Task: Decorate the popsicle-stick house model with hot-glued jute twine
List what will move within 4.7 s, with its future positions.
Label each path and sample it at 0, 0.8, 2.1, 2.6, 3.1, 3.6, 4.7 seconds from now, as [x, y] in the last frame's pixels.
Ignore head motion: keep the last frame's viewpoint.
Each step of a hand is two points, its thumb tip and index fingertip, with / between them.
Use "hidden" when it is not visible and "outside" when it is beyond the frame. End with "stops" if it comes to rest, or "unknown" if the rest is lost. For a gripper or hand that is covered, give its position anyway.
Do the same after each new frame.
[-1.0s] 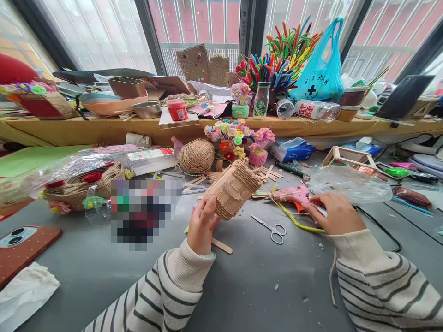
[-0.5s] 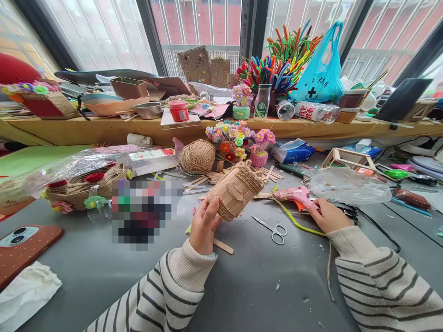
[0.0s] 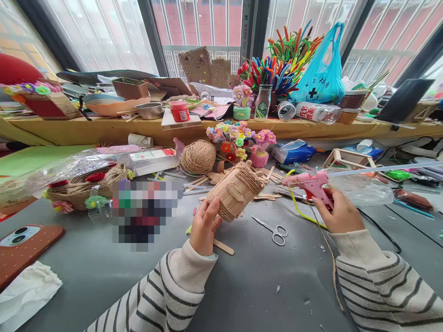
popsicle-stick house model: [235, 191] [250, 198] [258, 209] stops
pink hot glue gun: [311, 184] [347, 177] [322, 208] [322, 208] [323, 208] [327, 209] [329, 207]
left hand: [217, 194]/[220, 187] [246, 222]/[225, 194] [254, 234]/[235, 200] stops
right hand: [314, 197]/[319, 190] [328, 190]/[339, 192] [307, 217]/[314, 207] [308, 217]/[316, 213] [312, 217]/[317, 214] [313, 217]/[321, 219] [315, 215]/[324, 217]

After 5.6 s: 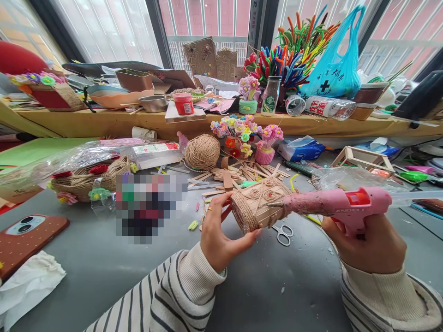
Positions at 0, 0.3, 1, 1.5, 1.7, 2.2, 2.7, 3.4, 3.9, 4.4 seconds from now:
pink hot glue gun: [346, 206] [348, 205] [351, 204] [354, 202] [355, 202] [358, 200] [358, 199] [361, 198] [356, 203] [357, 200]
right hand: [329, 214]/[339, 216] [330, 213]/[339, 212] [334, 211]/[343, 198] [334, 212]/[344, 206] [336, 210]/[346, 203] [337, 208]/[351, 196] [337, 207]/[351, 195] [341, 206]/[350, 199] [339, 208]/[355, 208] [346, 204]/[355, 207]

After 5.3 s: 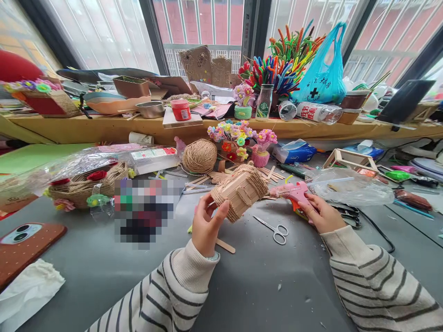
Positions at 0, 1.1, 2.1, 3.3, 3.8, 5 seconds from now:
popsicle-stick house model: [239, 192] [243, 193] [251, 197] [275, 229] stops
piece of jute twine: hidden [305, 238] [323, 205] [312, 216] [298, 214] [278, 218]
left hand: [226, 201]/[219, 191] [229, 201]/[221, 191] [244, 214]/[227, 193] [266, 241]/[253, 215] [263, 243]/[256, 208] [261, 237]/[264, 221]
right hand: [299, 201]/[299, 195] [313, 240]/[314, 245] [323, 205]/[323, 208] [321, 216]/[324, 215] [301, 212]/[299, 214] [289, 217]/[289, 220]

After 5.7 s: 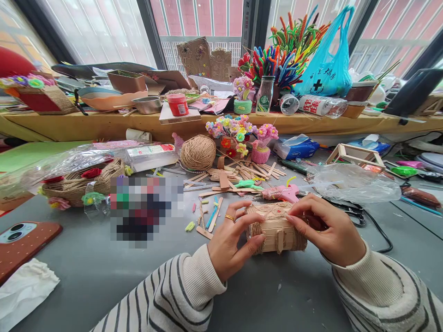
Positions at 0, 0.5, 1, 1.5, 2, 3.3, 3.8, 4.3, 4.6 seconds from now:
right hand: [289, 216]/[291, 220] [290, 215]/[290, 218] [291, 216]/[290, 219] [291, 216]/[290, 219] [304, 217]/[289, 207] [296, 253]/[275, 216] [301, 218]/[294, 216] [298, 233]/[285, 216] [294, 261]/[275, 218]

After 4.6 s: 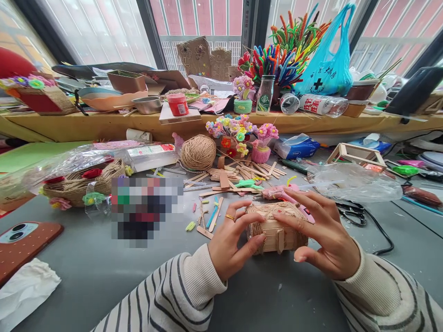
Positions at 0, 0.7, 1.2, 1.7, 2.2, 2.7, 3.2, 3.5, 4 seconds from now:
right hand: [294, 261]/[276, 217] [290, 260]/[273, 217] [288, 261]/[271, 214] [288, 262]/[270, 217] [302, 239]/[285, 217] [301, 219]/[294, 217] [301, 220]/[291, 215] [292, 234]/[281, 217] [294, 234]/[281, 218]

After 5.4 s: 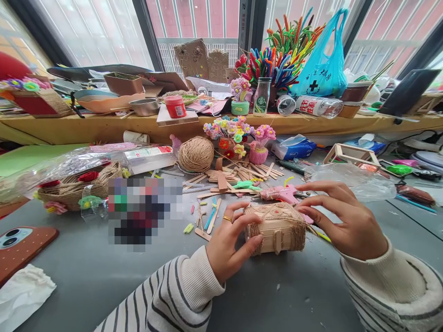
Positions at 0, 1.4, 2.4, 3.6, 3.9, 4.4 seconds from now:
left hand: [258, 237]/[261, 223] [259, 237]/[262, 223] [260, 237]/[263, 224] [259, 237]/[262, 223] [259, 238]/[261, 216] [266, 243]/[252, 208]
right hand: [304, 207]/[299, 208] [298, 212]/[290, 218] [310, 224]/[286, 218] [312, 222]/[287, 217] [311, 219]/[287, 217] [309, 216]/[289, 216]

